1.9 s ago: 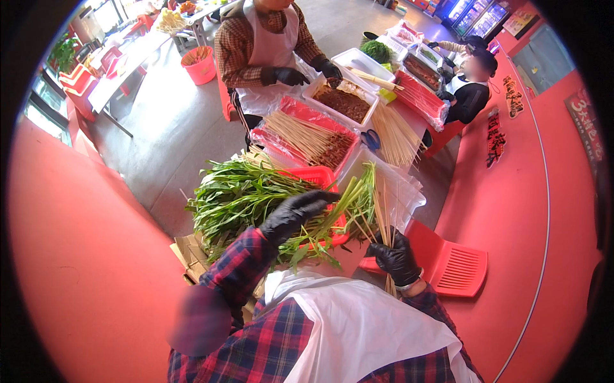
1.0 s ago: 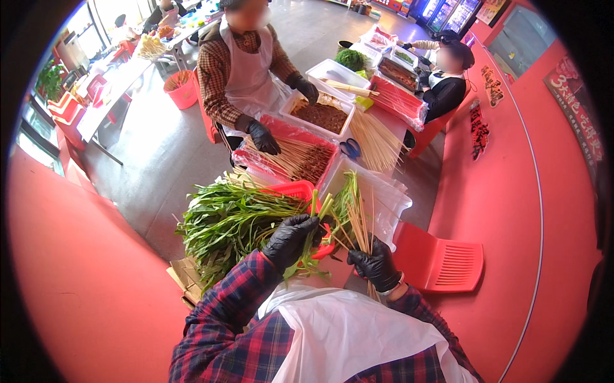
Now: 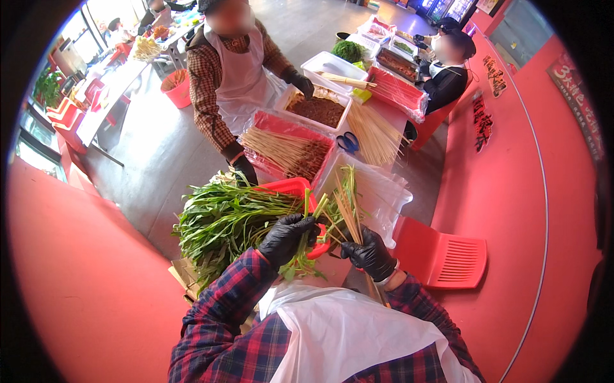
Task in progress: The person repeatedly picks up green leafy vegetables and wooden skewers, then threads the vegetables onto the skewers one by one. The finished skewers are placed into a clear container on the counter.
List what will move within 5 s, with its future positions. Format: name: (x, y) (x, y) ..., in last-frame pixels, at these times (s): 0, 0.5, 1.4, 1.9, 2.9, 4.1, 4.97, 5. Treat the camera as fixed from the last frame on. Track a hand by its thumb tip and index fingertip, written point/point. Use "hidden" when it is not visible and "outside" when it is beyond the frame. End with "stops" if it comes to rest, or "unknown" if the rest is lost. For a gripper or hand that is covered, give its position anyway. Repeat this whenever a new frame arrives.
bundle of wooden skewers: (356, 236) (352, 229) (422, 187) (435, 238) (401, 238) (397, 260) (416, 241) (416, 242)
small bunch of leafy green stems: (305, 236) (315, 237) (340, 206) stops
single wooden skewer: (335, 226) (340, 225) (403, 181) (381, 183) hidden hidden hidden hidden
green leaf scrap: hidden hidden hidden hidden (318, 268) (325, 264) (395, 243) (396, 244)
left hand: (310, 218)/(315, 222) (323, 224)/(327, 229) (335, 222)/(339, 218) (342, 219)/(335, 218) (286, 230)/(280, 228) (314, 215)/(319, 213) (402, 246)/(400, 246) (402, 248)/(400, 248)
right hand: (345, 243)/(345, 237) (350, 240)/(351, 234) (422, 199)/(423, 194) (431, 239)/(430, 240) (393, 240)/(391, 239) (391, 266)/(389, 268) (407, 244)/(406, 243) (407, 245)/(405, 245)

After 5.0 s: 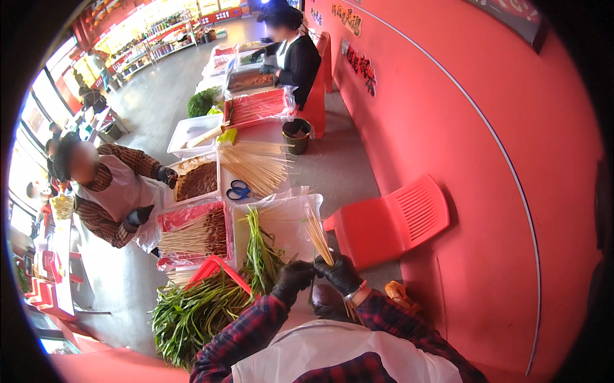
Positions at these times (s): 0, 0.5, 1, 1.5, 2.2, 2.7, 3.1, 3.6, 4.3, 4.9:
bundle of wooden skewers: (326, 254) (390, 267) (356, 184) (355, 235) (346, 260) (323, 282) (319, 292) (317, 301) (319, 301) (314, 300)
green leaf scrap: (312, 265) (374, 238) (338, 194) hidden hidden hidden hidden hidden hidden hidden
small bunch of leafy green stems: hidden hidden hidden hidden hidden hidden (213, 301) (226, 294) (216, 296) (196, 300)
left hand: (314, 269)/(314, 270) (288, 276)/(291, 273) (273, 320)/(276, 317) (273, 317)/(277, 312) (257, 319)/(259, 315) (234, 306)/(224, 304) (221, 295)/(220, 294) (226, 288)/(226, 288) (222, 291)/(222, 283) (195, 282)/(201, 280)
right hand: (316, 264)/(317, 264) (381, 268)/(383, 273) (347, 166)/(347, 171) (335, 220)/(337, 224) (338, 262)/(336, 261) (312, 284)/(307, 278) (312, 304)/(310, 298) (312, 314)/(309, 304) (315, 312)/(312, 303) (309, 311)/(303, 302)

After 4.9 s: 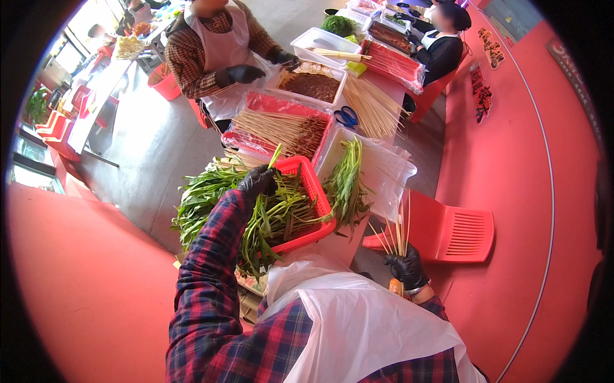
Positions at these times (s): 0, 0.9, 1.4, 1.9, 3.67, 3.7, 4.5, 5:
bundle of wooden skewers: (400, 249) (392, 241) (385, 230) (372, 217) (357, 199) (357, 199) (373, 208) (370, 213)
small bunch of leafy green stems: (260, 190) (272, 209) (269, 198) (254, 192) (312, 234) (312, 234) (287, 227) (285, 228)
left hand: (274, 171)/(278, 173) (283, 203)/(278, 199) (282, 198)/(278, 193) (264, 184)/(264, 172) (327, 231)/(324, 208) (326, 231)/(320, 204) (302, 209)/(305, 200) (298, 207)/(303, 196)
right hand: (388, 257)/(388, 246) (386, 258)/(386, 252) (380, 248)/(381, 245) (367, 239)/(366, 226) (342, 211)/(342, 204) (342, 211)/(342, 204) (361, 218)/(358, 207) (354, 229)/(352, 215)

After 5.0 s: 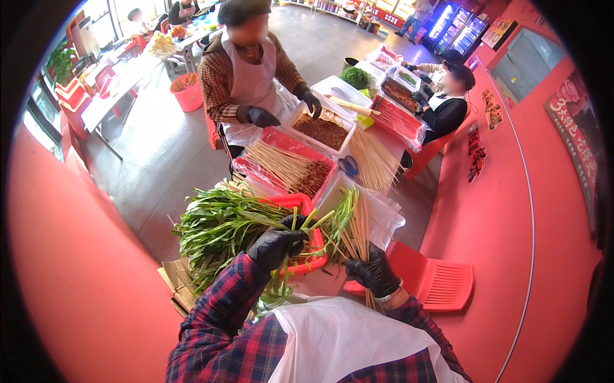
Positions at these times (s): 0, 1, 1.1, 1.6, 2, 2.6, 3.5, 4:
bundle of wooden skewers: (363, 249) (356, 251) (356, 252) (355, 251) (353, 252) (352, 253) stops
small bunch of leafy green stems: (289, 251) (294, 252) (294, 252) (294, 251) (295, 249) (297, 254) (299, 254) (305, 260)
left hand: (303, 235)/(309, 227) (305, 237)/(309, 225) (305, 237)/(309, 226) (308, 238)/(311, 225) (311, 237)/(312, 232) (308, 240)/(314, 235) (308, 239)/(311, 235) (314, 246)/(317, 244)

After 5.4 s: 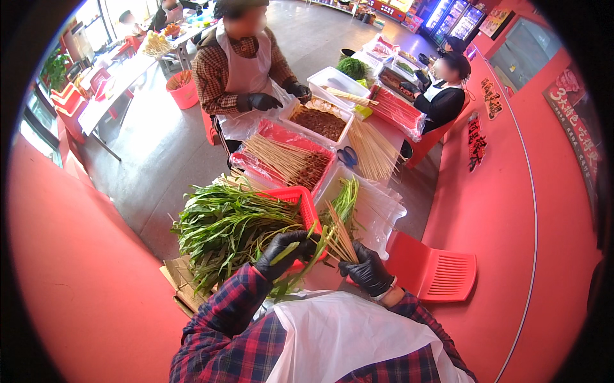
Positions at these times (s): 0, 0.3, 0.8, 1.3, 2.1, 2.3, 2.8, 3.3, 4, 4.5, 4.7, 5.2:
bundle of wooden skewers: (347, 249) (344, 246) (343, 243) (350, 242) (352, 244) (359, 247) (372, 235) (440, 251) (412, 276) (395, 258) (384, 264) (377, 275)
small bunch of leafy green stems: (307, 261) (313, 254) (313, 247) (315, 242) (316, 244) (318, 246) (335, 250) (347, 211) (337, 209) (343, 212) stops
single wooden skewer: (337, 257) hidden hidden hidden (339, 246) (341, 252) (363, 235) (395, 213) (377, 207) hidden hidden hidden
left hand: (308, 244)/(316, 239) (310, 245)/(314, 246) (313, 242)/(319, 238) (312, 236)/(317, 236) (321, 238)/(323, 244) (323, 240)/(327, 248) (324, 275)/(330, 259) (348, 221)/(350, 215) (335, 226)/(328, 217) (294, 226)/(297, 218) (279, 231)/(278, 230) (277, 239)/(276, 233)
right hand: (341, 262)/(339, 253) (339, 260)/(339, 252) (339, 257)/(340, 253) (341, 256)/(342, 250) (344, 255)/(343, 243) (346, 256)/(344, 249) (362, 244)/(361, 232) (437, 254)/(432, 253) (404, 282)/(404, 282) (388, 262)/(383, 264) (380, 267)/(375, 268) (374, 281)/(373, 283)

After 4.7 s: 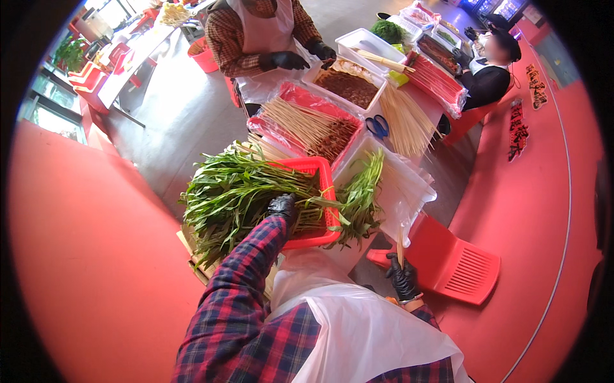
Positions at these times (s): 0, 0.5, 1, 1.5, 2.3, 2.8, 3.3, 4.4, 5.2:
bundle of wooden skewers: (400, 257) (390, 268) (377, 260) (378, 258) (373, 253) (371, 251) (374, 248) (375, 257) (378, 261)
small bunch of leafy green stems: hidden hidden hidden hidden hidden hidden (306, 204) (268, 189) (284, 189)
left hand: (292, 204)/(292, 203) (291, 212)/(292, 205) (299, 202)/(297, 203) (302, 202)/(298, 200) (302, 209)/(299, 204) (302, 212)/(300, 207) (300, 212)/(299, 206) (276, 180)/(278, 178) (298, 194)/(299, 185)
right hand: (394, 260)/(389, 260) (385, 275)/(384, 277) (369, 271)/(364, 268) (366, 259)/(363, 256) (366, 259)/(362, 257) (365, 255)/(362, 252) (366, 254)/(363, 252) (371, 272)/(366, 270) (373, 274)/(369, 273)

